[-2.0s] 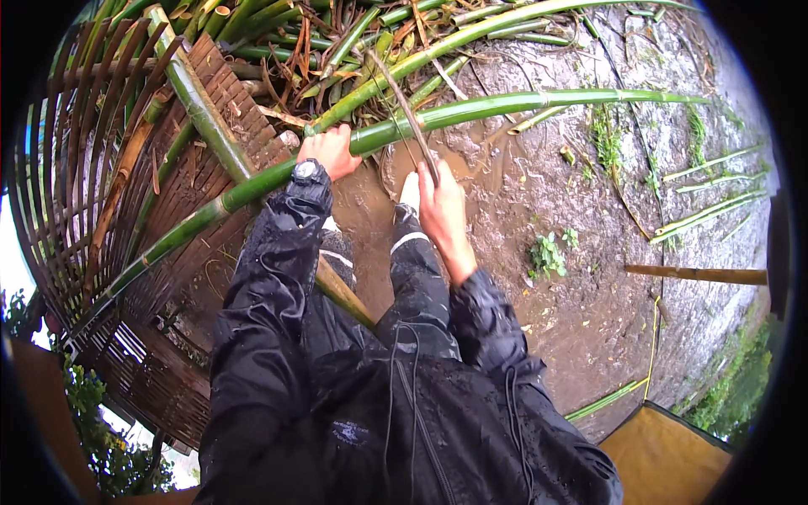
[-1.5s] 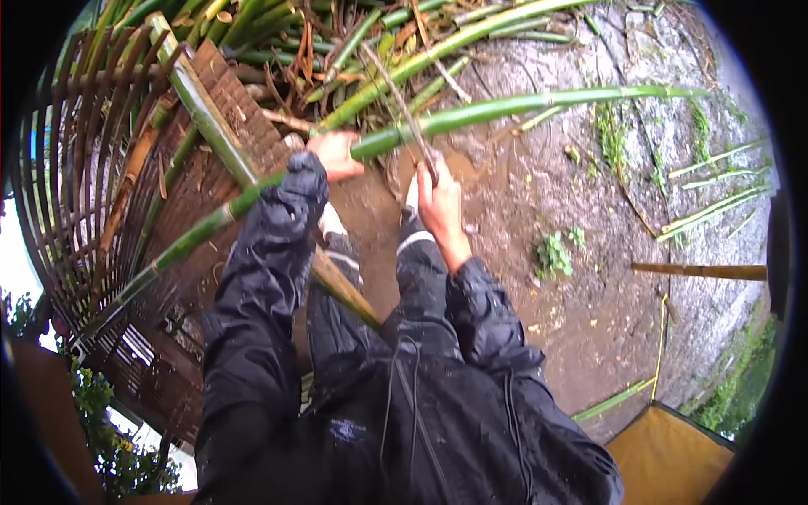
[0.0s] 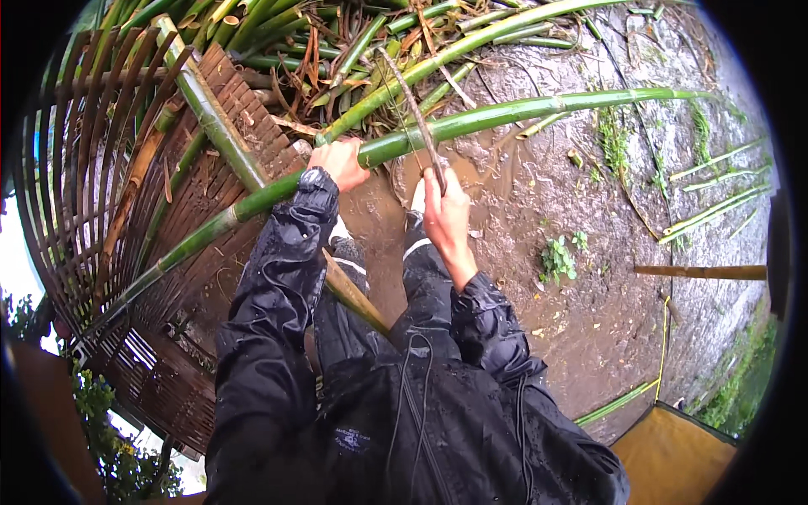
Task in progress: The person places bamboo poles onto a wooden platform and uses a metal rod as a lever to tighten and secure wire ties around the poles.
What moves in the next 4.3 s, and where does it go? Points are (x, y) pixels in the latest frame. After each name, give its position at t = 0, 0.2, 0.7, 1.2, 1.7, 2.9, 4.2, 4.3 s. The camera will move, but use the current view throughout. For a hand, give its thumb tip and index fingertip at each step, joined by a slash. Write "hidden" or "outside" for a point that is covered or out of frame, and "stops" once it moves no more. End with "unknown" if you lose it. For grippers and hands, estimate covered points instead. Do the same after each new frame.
metal bow saw: (414, 111) (412, 100) (432, 134) (417, 103) (415, 124) (418, 114) (176, 187) (181, 180)
green bamboo pole: (246, 208) (251, 201) (252, 197) (254, 203) (247, 203) (253, 204) (216, 267) (217, 270)
left hand: (359, 160)/(351, 145) (366, 162)/(358, 145) (369, 165)/(360, 147) (368, 159)/(355, 142) (359, 154)/(348, 141) (368, 166)/(360, 145) (306, 203)/(268, 181) (290, 225)/(251, 203)
right hand: (428, 171)/(430, 178) (430, 173)/(433, 175) (448, 202)/(452, 199) (432, 174)/(435, 178) (438, 194)/(442, 195) (442, 183)/(444, 190) (257, 188)/(258, 174) (255, 180)/(256, 166)

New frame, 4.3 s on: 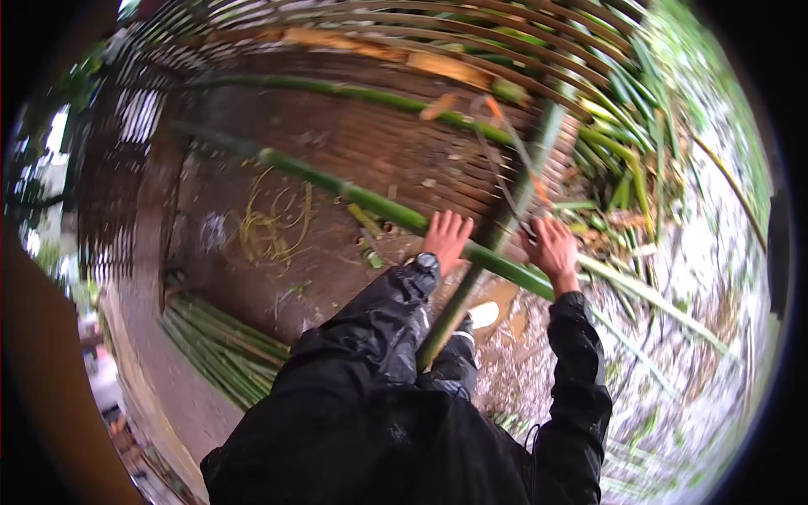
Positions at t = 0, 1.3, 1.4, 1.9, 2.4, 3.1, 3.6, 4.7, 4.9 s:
green bamboo pole: (366, 199) (262, 331) (243, 317) (202, 355) (212, 352) hidden hidden hidden hidden
tapered green bamboo pole: (635, 350) (635, 350) (635, 350) (635, 350) (635, 350) (635, 350) (611, 293) (650, 346) (662, 303)
left hand: (463, 255)/(471, 215) (358, 309)/(352, 302) (307, 300)/(303, 292) (253, 347)/(262, 348) (266, 370)/(265, 375) (378, 312)/(380, 307) (324, 336)/(328, 331) (531, 318)/(533, 297) (454, 279)/(459, 270)
right hand: (525, 229)/(538, 226) (515, 271)/(513, 250) (434, 290)/(434, 263) (273, 347)/(272, 332) (493, 248)/(499, 250) (518, 347)/(519, 349) (537, 274)/(538, 271) (440, 293)/(454, 255) (529, 313)/(540, 281)

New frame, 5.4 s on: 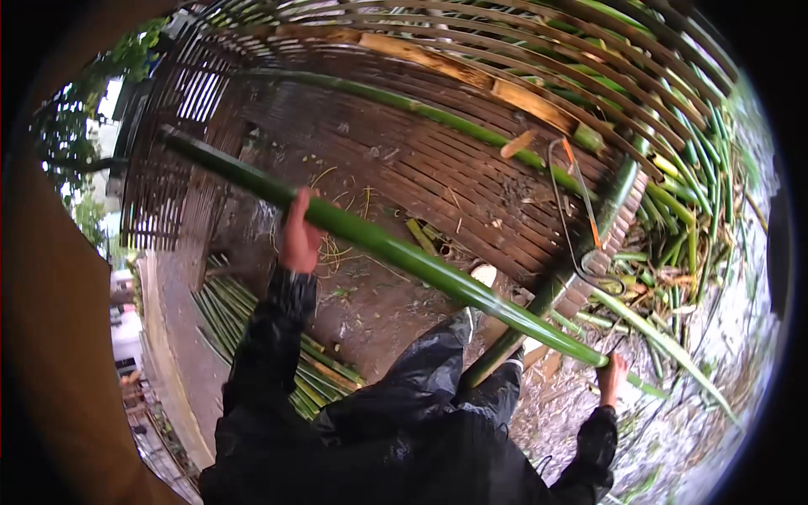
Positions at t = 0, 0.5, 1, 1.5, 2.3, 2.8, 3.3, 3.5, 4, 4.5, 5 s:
metal bow saw: (574, 208) (574, 208) (574, 208) (574, 208) (573, 213) (568, 280) (616, 289) (605, 251) (586, 255) (584, 251) (629, 331)
tapered green bamboo pole: (423, 265) (408, 228) (429, 227) (432, 163) (534, 167) (555, 163) (542, 178) (542, 182) (543, 182) (553, 185) (580, 254)
left hand: (297, 190)/(317, 186) (446, 245)/(441, 235) (353, 159)/(350, 157) (355, 122)/(358, 122) (455, 147)/(480, 136) (456, 129)/(477, 120) (513, 185)/(532, 158) (541, 199)/(542, 185) (543, 197)/(542, 184) (547, 201)/(546, 189) (596, 275)/(603, 260)
right hand: (601, 361)/(606, 360) (474, 309)/(495, 262) (616, 418)/(631, 403) (533, 244)/(552, 233) (581, 291)/(594, 280) (572, 363)/(584, 351) (578, 361)/(570, 358) (578, 314)/(567, 316) (565, 317)/(555, 327) (557, 312)/(554, 321) (604, 390)/(591, 396)

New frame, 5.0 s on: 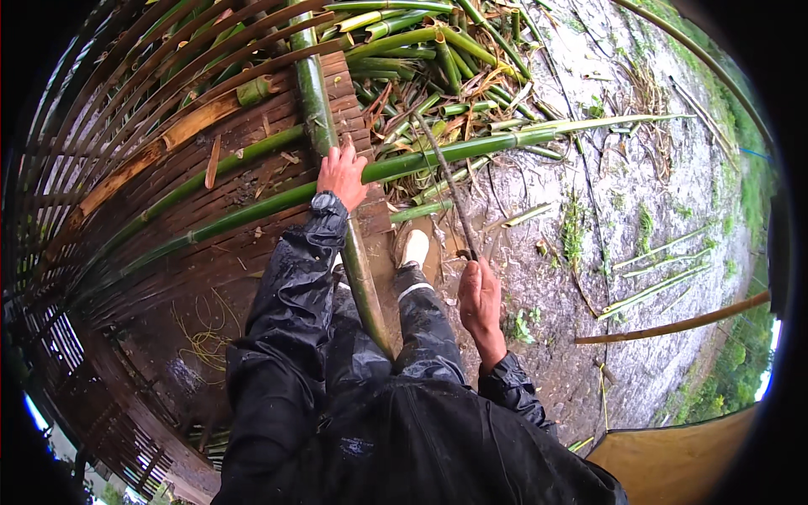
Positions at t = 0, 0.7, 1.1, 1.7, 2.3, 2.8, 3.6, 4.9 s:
metal bow saw: (448, 183) (442, 123) (434, 115) (447, 169) (433, 159) (412, 113) (434, 161) (442, 177)
tapered green bamboo pole: (322, 187) (335, 185) (336, 181) (326, 188) (321, 193) (322, 186) (318, 194) (265, 211)
right hand: (468, 263)/(467, 273) (460, 202)/(457, 206) (456, 195)/(451, 200) (470, 235)/(460, 234) (456, 218)/(450, 221) (444, 175)/(441, 176) (461, 216)/(452, 223) (463, 218)/(452, 242)

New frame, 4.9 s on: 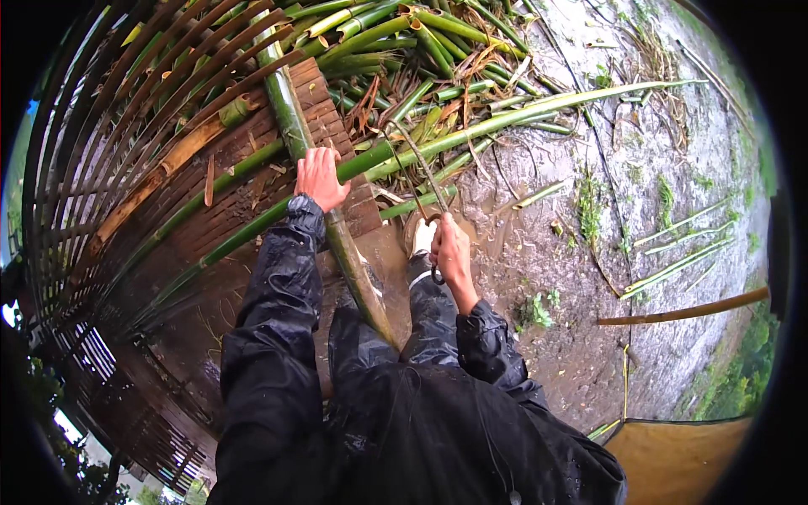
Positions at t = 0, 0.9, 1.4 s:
metal bow saw: (417, 174) (417, 196) (402, 201)
right hand: (447, 213)/(438, 237) (439, 245)/(428, 270) (420, 242)/(410, 267)

